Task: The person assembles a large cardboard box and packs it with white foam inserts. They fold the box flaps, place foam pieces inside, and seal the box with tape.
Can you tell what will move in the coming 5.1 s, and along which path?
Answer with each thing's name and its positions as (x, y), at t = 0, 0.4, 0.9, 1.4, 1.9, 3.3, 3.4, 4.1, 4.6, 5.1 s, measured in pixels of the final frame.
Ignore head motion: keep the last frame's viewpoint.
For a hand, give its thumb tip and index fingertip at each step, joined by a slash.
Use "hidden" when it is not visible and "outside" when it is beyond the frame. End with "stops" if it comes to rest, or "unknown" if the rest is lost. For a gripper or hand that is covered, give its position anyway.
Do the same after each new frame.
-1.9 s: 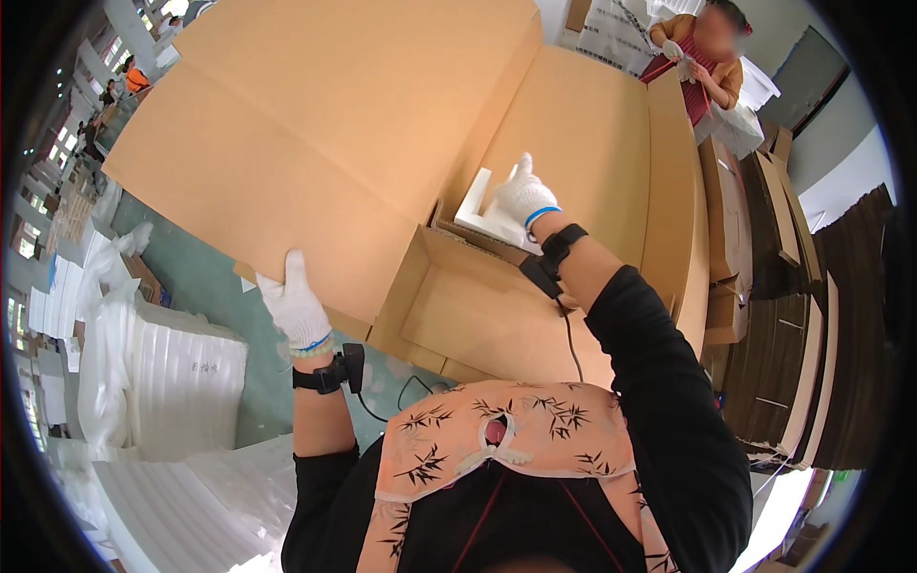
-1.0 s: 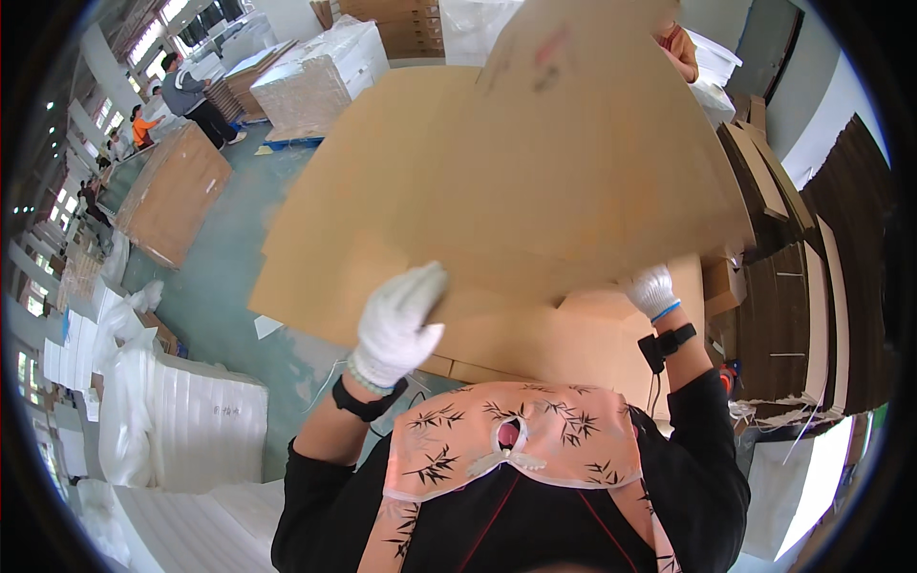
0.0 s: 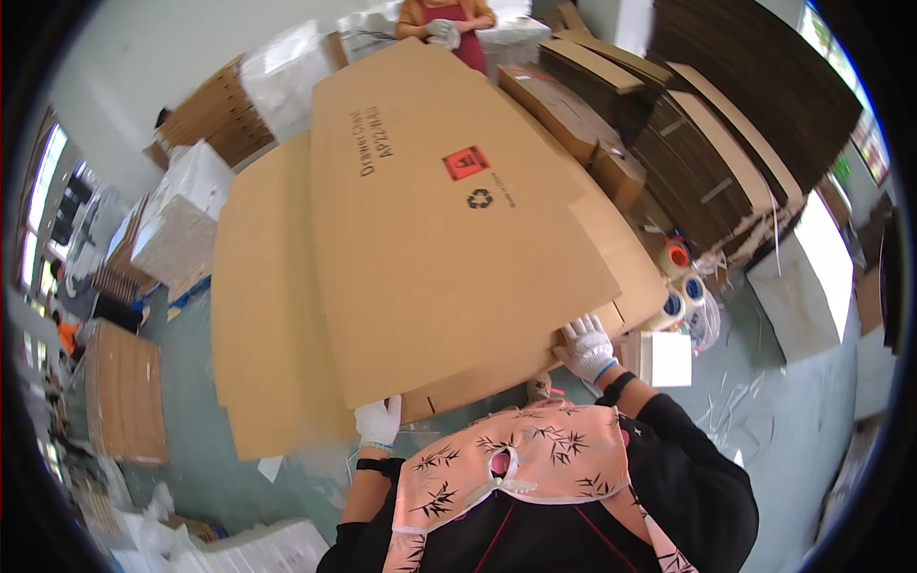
large cardboard box: (437, 229) (441, 244) (435, 229) (443, 261) (442, 235) stops
clear plastic bag: hidden hidden hidden hidden outside outside outside outside outside (552, 570)
left hand: (390, 394)/(377, 385) (402, 402)/(382, 382) (434, 402)/(408, 389) (461, 387)/(439, 388) (535, 470)/(526, 465) outside outside outside outside (551, 572)/outside
right hand: (559, 350)/(564, 319) (555, 346)/(558, 316) (665, 412)/(663, 415) (668, 408)/(670, 405) (606, 348)/(612, 347) outside/(554, 570) outside outside outside (522, 562)/(508, 550)

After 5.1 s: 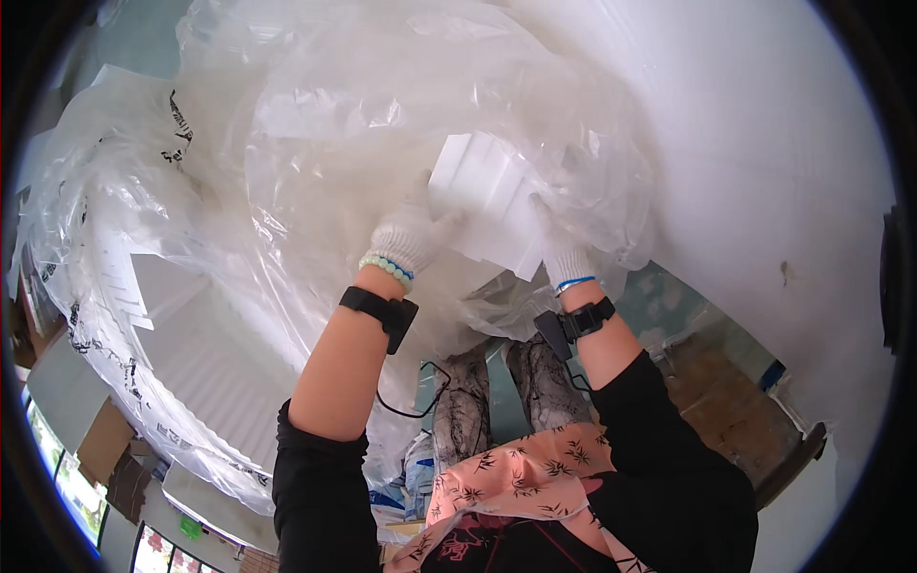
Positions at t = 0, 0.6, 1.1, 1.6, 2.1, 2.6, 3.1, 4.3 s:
stack of white foam squares: (490, 201) (593, 545) outside outside outside outside outside outside
left hand: (461, 215)/(425, 182) (501, 516)/(484, 457) outside/(694, 552) outside outside outside outside outside/(695, 567)
right hand: (533, 208)/(555, 212) (603, 425)/(588, 414) (678, 547)/(688, 503) outside outside (414, 555)/(418, 548) (435, 543)/(433, 527) (530, 572)/(529, 563)

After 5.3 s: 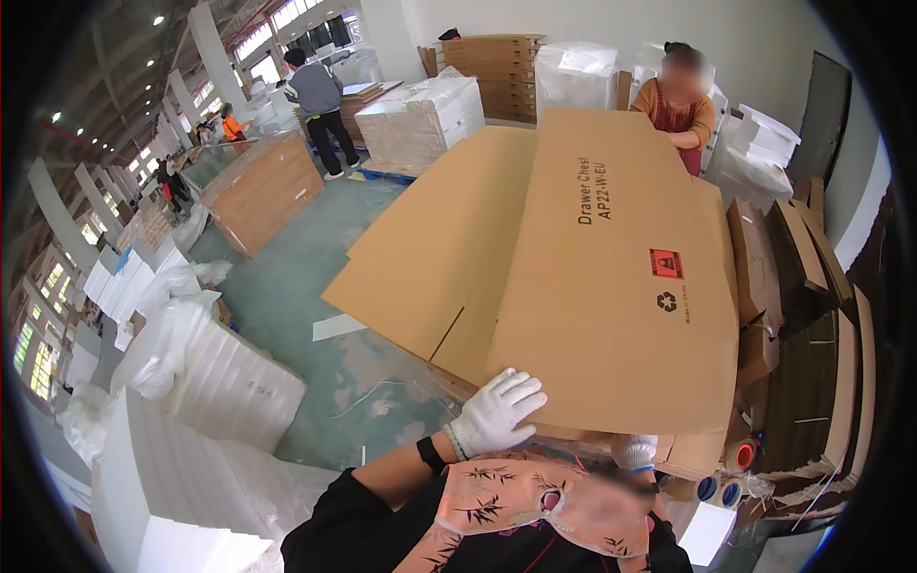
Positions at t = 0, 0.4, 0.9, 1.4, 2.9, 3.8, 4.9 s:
large cardboard box: (609, 279) (630, 287) (603, 268) (617, 282) (637, 262) stops
white foam corner piece: hidden hidden (680, 336) (674, 347) (701, 341) stops
white foam square: hidden hidden hidden hidden (719, 532) (625, 330) (619, 315)
left hand: (531, 425)/(543, 395) (542, 392)/(544, 355) (397, 292)/(396, 299) (490, 262)/(485, 245) (534, 290)/(545, 278) (508, 330)/(513, 306) (708, 430)/(715, 432)
right hand: (617, 426)/(623, 410) (669, 397)/(675, 375) (679, 341)/(688, 338) (681, 343)/(694, 344) (678, 558)/(692, 560) (660, 343)/(665, 329) (771, 386)/(787, 370)

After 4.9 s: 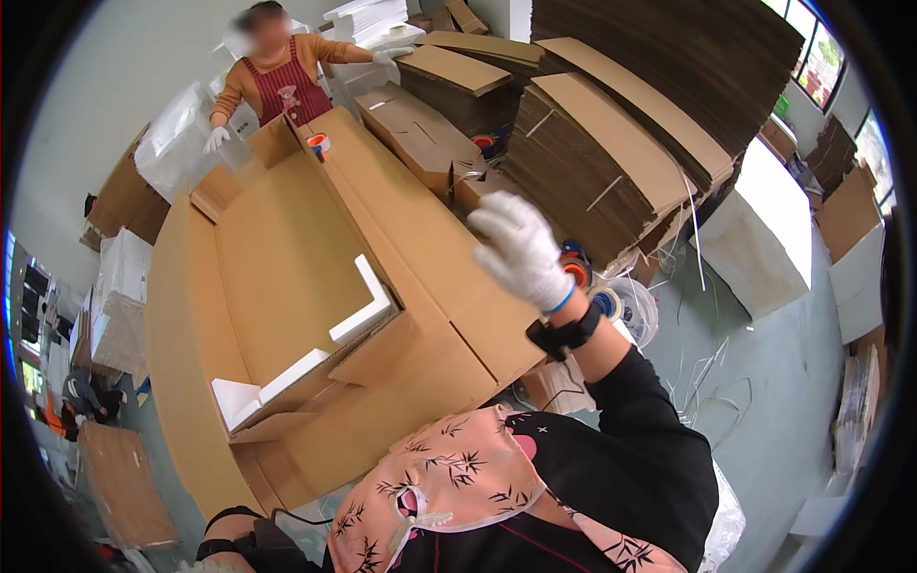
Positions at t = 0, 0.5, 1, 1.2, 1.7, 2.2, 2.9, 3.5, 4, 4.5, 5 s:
small bunch of white foam squares: hidden hidden hidden (605, 450) (605, 450) (605, 450) (604, 446) (585, 453) (585, 423) (581, 406) (606, 422)
pair of white foam squares: hidden hidden hidden hidden hidden (606, 372) (606, 372) (606, 372) (608, 369) (609, 371) (611, 392)
left hand: outside (380, 390)/(368, 367) (373, 427)/(366, 427) (371, 438)/(357, 440) (365, 421)/(357, 420) (505, 461)/(501, 452) (579, 412)/(573, 400) (573, 412)/(567, 398) (590, 373)/(574, 368) (595, 378)/(583, 382) (596, 399)/(593, 381)
right hand: (482, 252)/(482, 220) (706, 153)/(723, 154) unknown

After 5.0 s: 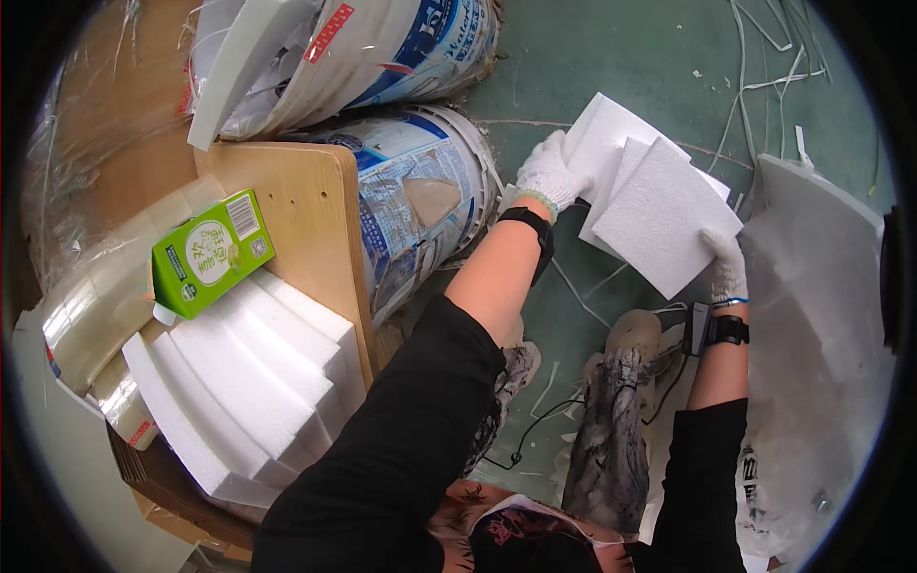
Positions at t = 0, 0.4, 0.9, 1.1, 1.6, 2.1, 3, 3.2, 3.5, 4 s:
small bunch of white foam squares: (659, 212) (638, 218) (637, 517) outside (240, 500) (254, 488) (196, 514) (196, 514) (196, 514) hidden
pair of white foam squares: (609, 140) (631, 147) (661, 463) outside hidden hidden hidden hidden hidden hidden
left hand: (591, 179)/(556, 135) (581, 189)/(575, 178) (489, 531)/(494, 484) outside/(328, 557) (261, 457)/(282, 438) (263, 445)/(296, 435) (320, 552)/(325, 561) (336, 559)/(345, 559) (341, 560)/(357, 545) outside
right hand: (702, 235)/(702, 214) (679, 232)/(671, 215) outside/(742, 491) unknown

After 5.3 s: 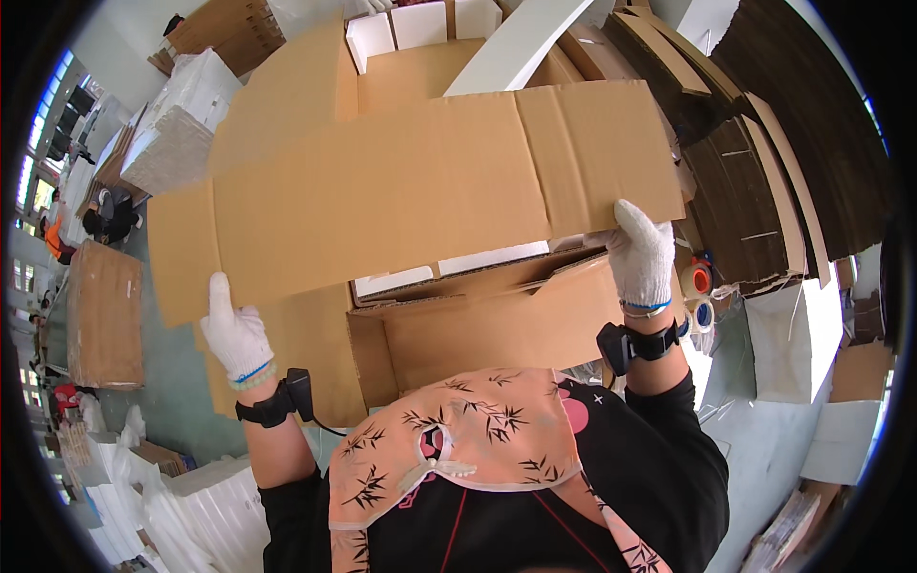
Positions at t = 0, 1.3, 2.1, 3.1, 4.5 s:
creased cardboard strip: (415, 186) (508, 257) (475, 268) stops
left hand: (217, 277)/(212, 258) (389, 263)/(390, 243) (291, 434)/(269, 417) outside (306, 551)/(279, 540)
right hand: (622, 204)/(618, 175) (638, 205)/(618, 155) (606, 209)/(611, 175) outside (797, 220)/(787, 201)

